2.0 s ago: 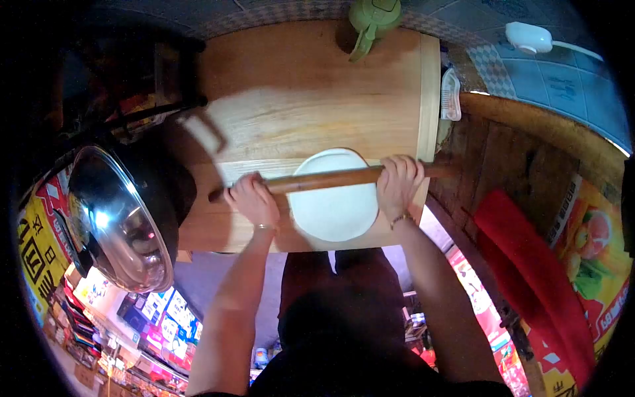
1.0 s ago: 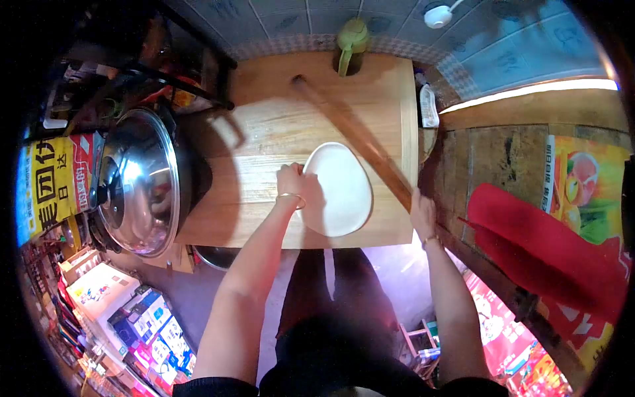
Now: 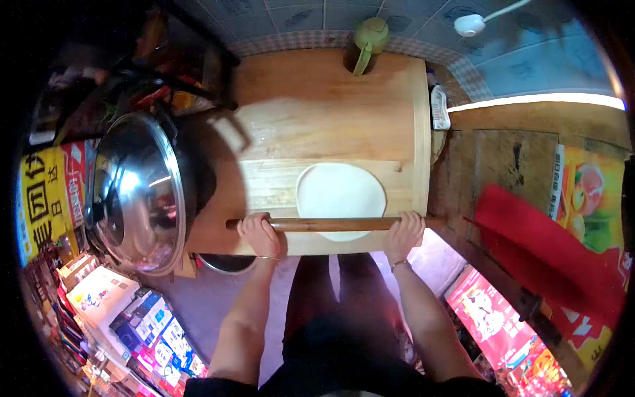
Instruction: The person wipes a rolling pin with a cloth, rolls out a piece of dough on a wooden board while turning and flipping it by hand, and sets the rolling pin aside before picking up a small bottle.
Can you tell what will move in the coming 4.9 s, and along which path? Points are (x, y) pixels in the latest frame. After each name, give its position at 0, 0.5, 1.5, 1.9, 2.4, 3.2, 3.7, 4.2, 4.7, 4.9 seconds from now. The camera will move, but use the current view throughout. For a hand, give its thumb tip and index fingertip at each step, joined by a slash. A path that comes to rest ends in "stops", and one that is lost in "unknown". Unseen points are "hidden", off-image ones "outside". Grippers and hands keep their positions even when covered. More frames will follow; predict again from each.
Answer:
long wooden rolling pin: (335, 224) (339, 198) (337, 181) (336, 174) (336, 169) (339, 164) (336, 131) (338, 141) (410, 163) (405, 156)
flat round white dough: (340, 200) (340, 200) (340, 200) (340, 200) (340, 200) (340, 200) (340, 200) (340, 200) (344, 183) (359, 191)
left hand: (265, 214)/(264, 208) (264, 181)/(263, 181) (263, 165)/(264, 166) (264, 157)/(264, 159) (268, 157)/(267, 158) (273, 158)/(273, 156) (276, 103)/(272, 104) (293, 159)/(281, 157) (326, 184)/(314, 181) (366, 203)/(360, 204)
right hand: (397, 214)/(402, 210) (401, 185)/(401, 182) (396, 162)/(397, 166) (394, 155)/(395, 159) (392, 151)/(394, 152) (390, 158)/(391, 153) (382, 105)/(386, 111) (386, 143)/(396, 158) (437, 230)/(427, 244) (441, 224)/(431, 238)

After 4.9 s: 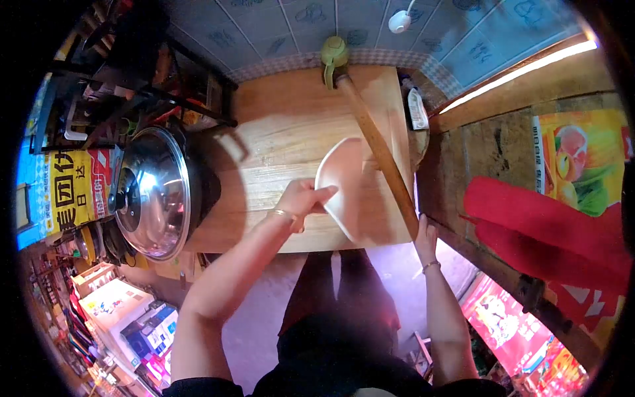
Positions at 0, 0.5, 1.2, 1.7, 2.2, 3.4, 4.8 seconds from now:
long wooden rolling pin: (382, 154) (325, 210) (324, 180) (323, 174) (327, 185) (324, 162) (413, 161)
left hand: (332, 189)/(331, 192) (267, 205)/(265, 197) (259, 167)/(260, 167) (258, 161)/(258, 166) (259, 179)/(260, 180) (264, 155)/(264, 155) (329, 186)/(321, 192)
right hand: (422, 214)/(417, 231) (378, 206)/(383, 206) (385, 164)/(387, 165) (386, 155)/(387, 158) (389, 168)/(388, 170) (378, 144)/(380, 145) (437, 233)/(424, 251)

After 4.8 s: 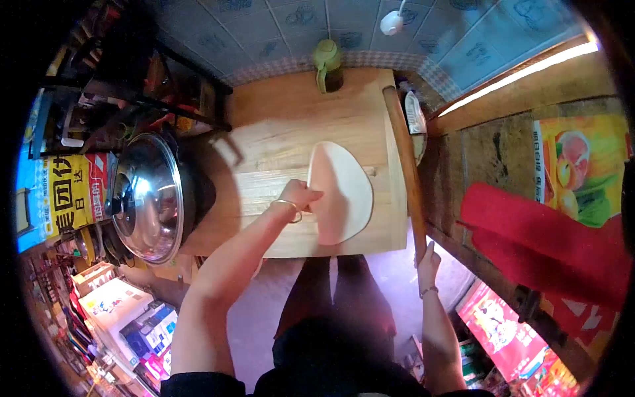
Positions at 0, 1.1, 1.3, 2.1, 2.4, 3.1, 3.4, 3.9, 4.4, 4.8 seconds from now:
long wooden rolling pin: (409, 167) (324, 209) (325, 212) (324, 185) (324, 195) (321, 177) (324, 153) (323, 170) (323, 139) (313, 116)
flat round white dough: (340, 193) (335, 208) (335, 208) (335, 208) (335, 208) (335, 208) (335, 208) (335, 208) (335, 208) (339, 201)
left hand: (321, 193)/(314, 199) (257, 183)/(258, 187) (262, 193)/(263, 196) (261, 171)/(262, 174) (261, 182)/(261, 184) (260, 167)/(261, 168) (264, 138)/(262, 141) (268, 164)/(266, 160) (271, 122)/(267, 120) (294, 178)/(288, 179)
right hand: (432, 240)/(419, 258) (396, 191)/(399, 187) (393, 205)/(395, 204) (394, 170)/(394, 174) (390, 181)/(391, 184) (384, 160)/(386, 161) (381, 137)/(382, 136) (379, 160)/(380, 149) (367, 113)/(371, 116) (377, 214)/(376, 216)

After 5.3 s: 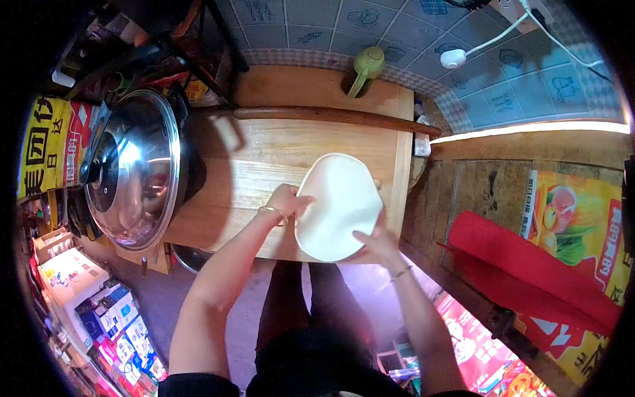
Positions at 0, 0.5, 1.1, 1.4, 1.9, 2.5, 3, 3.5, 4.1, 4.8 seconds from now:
long wooden rolling pin: (337, 116) (328, 113) (326, 239) (325, 210) (326, 203) (329, 182) (334, 154) (334, 162) (339, 128) (342, 107)
flat round white dough: (338, 207) (330, 217) (327, 215) (327, 215) (327, 215) (327, 215) (327, 215) (327, 215) (327, 215) (329, 209)
left hand: (310, 201)/(302, 203) (288, 207)/(287, 208) (260, 232)/(258, 225) (259, 182)/(260, 184) (258, 184)/(259, 185) (265, 159)/(264, 162) (274, 125)/(274, 129) (273, 142)/(271, 144) (275, 112)/(272, 111) (295, 199)/(286, 199)
right hand: (356, 234)/(357, 224) (387, 137)/(391, 123) (382, 238)/(386, 227) (390, 195)/(393, 191) (392, 200)/(392, 198) (392, 181)/(392, 183) (395, 153)/(395, 157) (390, 167)/(389, 168) (393, 135)/(394, 134) (340, 249)/(337, 244)

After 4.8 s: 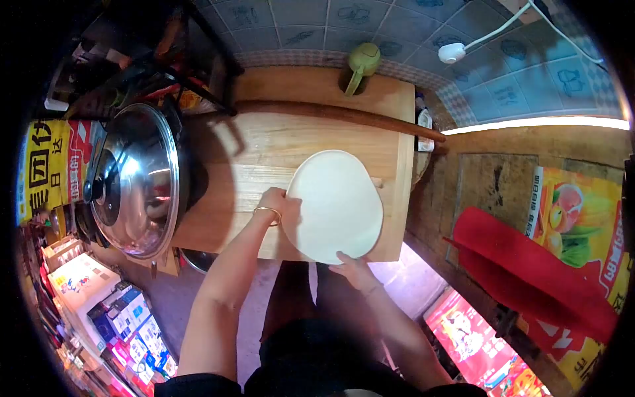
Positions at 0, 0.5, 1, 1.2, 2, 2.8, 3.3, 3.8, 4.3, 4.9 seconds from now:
long wooden rolling pin: (339, 113) (339, 113) (333, 109) (336, 141) (328, 225) (329, 202) (325, 165) (324, 154) (324, 166) (329, 132)
left hand: (297, 200)/(289, 200) (294, 229)/(294, 227) (277, 189)/(274, 181) (286, 186)/(287, 170) (260, 216)/(259, 213) (257, 191)/(257, 193) (253, 145)/(256, 150) (257, 137)/(259, 142) (260, 146)/(259, 148) (267, 112)/(262, 111)
right hand: (343, 249)/(340, 244) (384, 229)/(382, 218) (385, 131)/(382, 113) (383, 162)/(382, 146) (390, 214)/(393, 203) (393, 196)/(393, 193) (389, 155)/(390, 156) (385, 143)/(388, 144) (385, 158)/(385, 159) (384, 125)/(385, 125)

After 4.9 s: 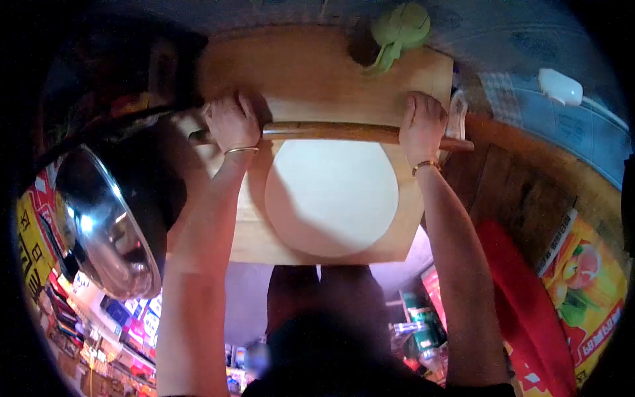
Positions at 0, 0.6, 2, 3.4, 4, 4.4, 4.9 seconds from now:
long wooden rolling pin: (332, 131) (332, 109) (327, 90) (320, 202) (319, 210) (317, 191) (319, 151)
left hand: (240, 104)/(236, 99) (243, 88)/(234, 82) (279, 238)/(283, 237) (224, 186)/(226, 184) (224, 195)/(229, 191) (222, 182)/(225, 179) (215, 135)/(219, 132)
right hand: (409, 119)/(408, 115) (411, 81)/(413, 78) (405, 185)/(412, 166) (406, 173)/(407, 169) (409, 181)/(408, 179) (407, 162)/(409, 161) (402, 128)/(408, 126)

